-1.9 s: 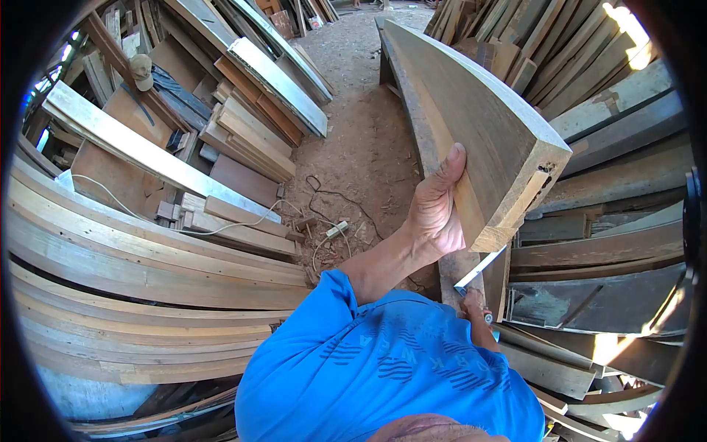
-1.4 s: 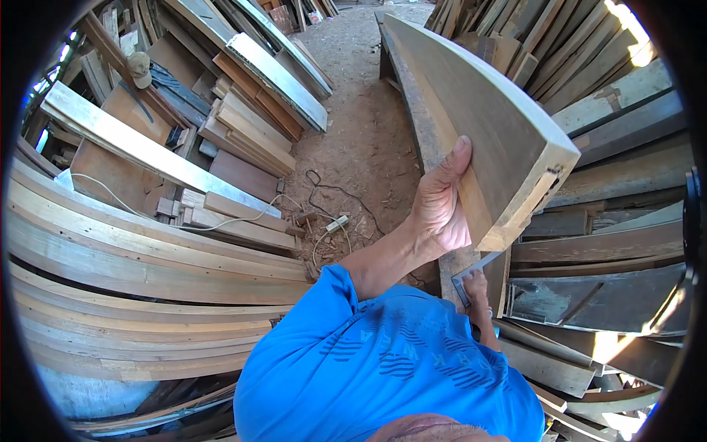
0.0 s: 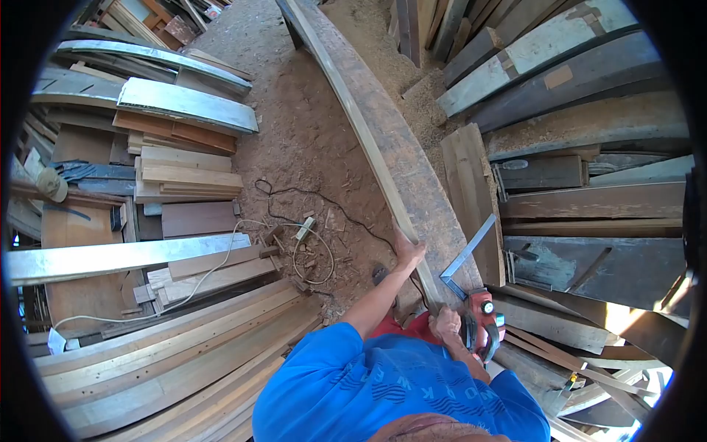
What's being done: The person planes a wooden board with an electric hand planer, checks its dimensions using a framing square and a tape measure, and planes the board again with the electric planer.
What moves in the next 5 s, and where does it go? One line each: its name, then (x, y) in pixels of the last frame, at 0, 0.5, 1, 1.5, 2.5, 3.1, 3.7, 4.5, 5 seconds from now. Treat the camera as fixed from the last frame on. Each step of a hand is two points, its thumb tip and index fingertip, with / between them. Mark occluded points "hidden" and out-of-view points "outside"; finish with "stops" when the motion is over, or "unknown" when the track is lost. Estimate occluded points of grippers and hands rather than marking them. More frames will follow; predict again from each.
long pale wooden board: (381, 171) (382, 157) (393, 178) (374, 117) (374, 117) (374, 117) (374, 117) (374, 117) (350, 90)
red electric hand planer: (483, 322) (483, 322) (483, 321) (483, 331) (364, 140) (327, 50) (300, 11) (292, 1) (293, 2)
left hand: (422, 240)/(391, 217) (407, 181)/(379, 161) (412, 199)/(387, 188) (431, 359)/(443, 344) (279, 249)/(274, 251) (285, 188)/(279, 194) (276, 118)/(271, 122) (292, 52)/(291, 59) (301, 25)/(300, 29)
right hand: (430, 319)/(442, 312) (438, 263)/(447, 248) (481, 343)/(491, 338) (485, 344)/(490, 339) (362, 118)/(363, 133) (320, 34)/(324, 45) outside/(297, 6) outside outside

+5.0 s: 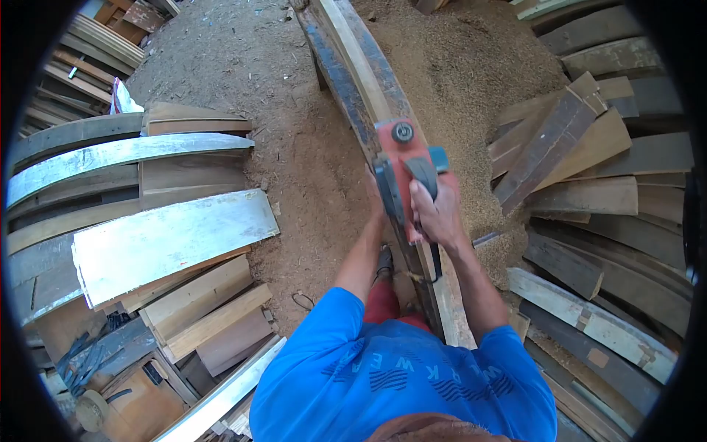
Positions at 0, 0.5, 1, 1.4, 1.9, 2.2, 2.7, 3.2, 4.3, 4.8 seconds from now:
long pale wooden board: (411, 210) (398, 178) (392, 159) (404, 247) (434, 293) (436, 301) (419, 329) (416, 345) stops
red electric hand planer: (407, 177) (360, 54) (465, 234) (490, 369) outside outside outside (471, 434) stops
left hand: (385, 169)/(376, 161) (380, 169)/(368, 161) (381, 167)/(368, 162) (408, 206)/(402, 198) (456, 345)/(449, 330) (454, 341)/(446, 331) (453, 350)/(441, 339) (461, 355)/(448, 345) (448, 378)/(439, 370) (452, 379)/(440, 372)
right hand: (414, 182)/(416, 196) (353, 26)/(357, 44) (489, 245)/(474, 242) (500, 385)/(488, 388) outside outside outside outside/(476, 441) outside/(479, 441) (481, 436)/(485, 436)

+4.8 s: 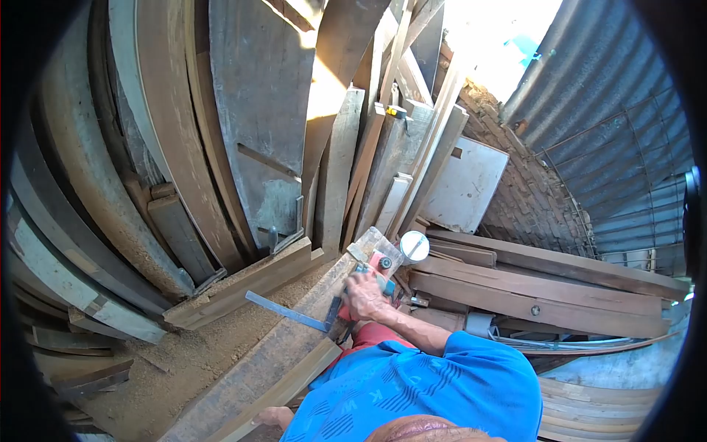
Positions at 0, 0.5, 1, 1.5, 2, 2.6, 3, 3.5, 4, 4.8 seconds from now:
long pale wooden board: (271, 400) (270, 399) (268, 401) (264, 408) (245, 425) (239, 441) outside outside outside outside
metal framing square: (296, 316) (297, 317) (288, 292) (288, 296) (277, 327) (280, 359) (324, 411) (309, 407) (321, 384) (289, 426)
red electric hand planer: (370, 283) (363, 296) stops
left hand: (249, 407)/(259, 405) (249, 404)/(260, 404) (251, 409)/(262, 411) (251, 417)/(268, 411) (269, 403)/(275, 393) (291, 389)/(284, 392) outside/(295, 426) outside unknown
right hand: (346, 296)/(347, 280) (333, 327)/(327, 315) (312, 324)/(311, 315) (311, 328)/(307, 317) (299, 354)/(290, 333) (319, 371)/(299, 364) (353, 428)/(342, 416) outside/(350, 436) (361, 425)/(356, 413) (345, 440)/(342, 439)

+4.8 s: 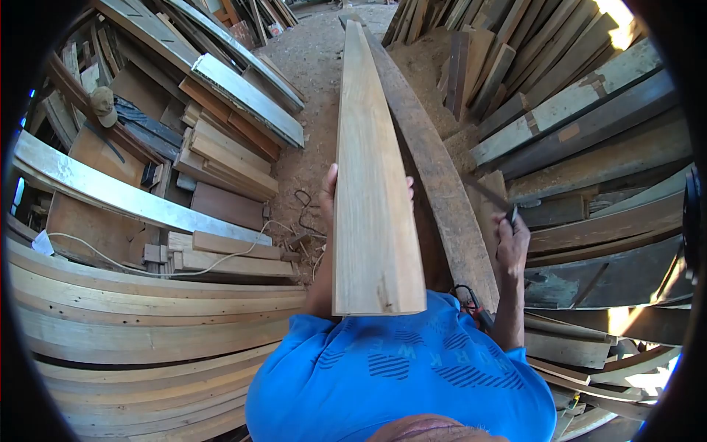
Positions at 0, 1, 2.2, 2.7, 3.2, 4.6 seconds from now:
long pale wooden board: (372, 182) (370, 187) (366, 191) (376, 172) (390, 187) (499, 236)
metal framing square: (495, 199) (344, 168) (406, 153) (464, 235) (469, 247) (469, 243)
left hand: (334, 167)/(394, 162) (376, 210)/(376, 197) (355, 212)/(378, 213) (346, 221)/(391, 210) (377, 227)/(409, 233) (498, 263)/(505, 277)
right hand: (504, 221)/(498, 220) (383, 174)/(386, 170) (435, 186)/(431, 184) (466, 264)/(464, 260) (477, 269)/(483, 266) (577, 395)/(584, 403)

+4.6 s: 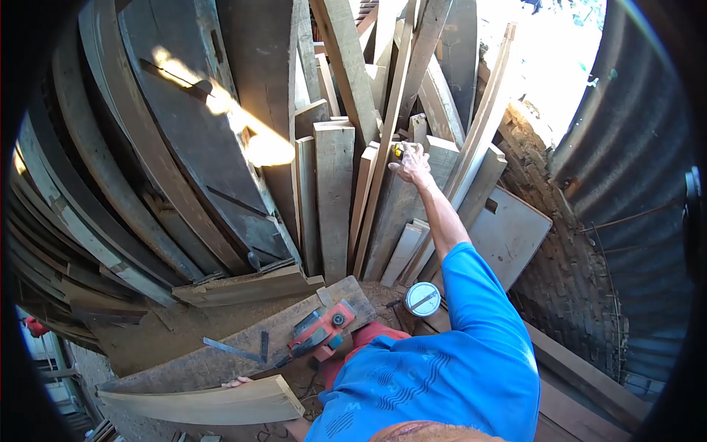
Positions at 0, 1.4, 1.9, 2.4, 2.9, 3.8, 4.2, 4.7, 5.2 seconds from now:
long pale wooden board: (210, 404) outside outside outside outside outside stops
yellow tape measure: (397, 152) outside outside hidden outside outside outside outside outside
left hand: (236, 377)/(243, 383) outside outside outside outside outside outside outside outside
right hand: (391, 168)/(405, 143) (245, 396)/(243, 394) outside outside outside outside outside outside outside

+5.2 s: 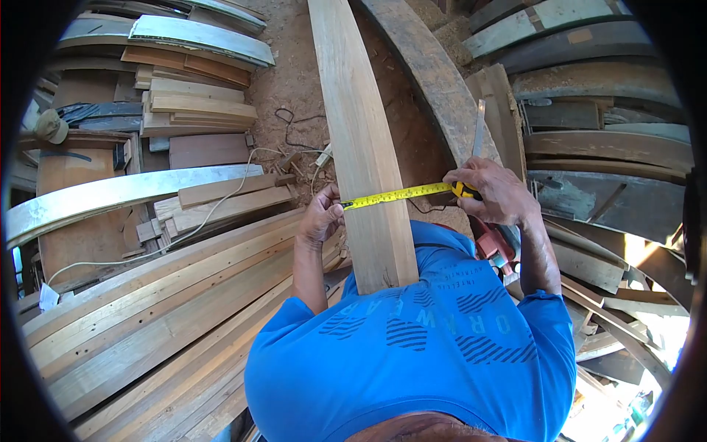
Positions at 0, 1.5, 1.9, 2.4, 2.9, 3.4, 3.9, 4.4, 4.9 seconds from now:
long pale wooden board: (365, 149) (494, 74) (474, 121) (453, 123) (471, 125) (438, 100) (413, 87) (420, 108) (391, 119)
yellow tape measure: (464, 189) (516, 247) (531, 242) (583, 297) (592, 314) stops
left hand: (341, 206)/(345, 193) outside (401, 53)/(468, 42) (433, 146)/(462, 147) (459, 161)/(468, 160) (449, 166)/(450, 172) (439, 170)/(436, 172) (454, 174)/(436, 164) (415, 185)/(409, 180)
right hand: (468, 205)/(453, 179) (502, 235)/(503, 213) (512, 232)/(513, 212) (580, 290)/(577, 282) (590, 323)/(586, 329) (583, 297)/(586, 304) (522, 241)/(515, 246) (484, 218)/(486, 217) (448, 214)/(453, 209)

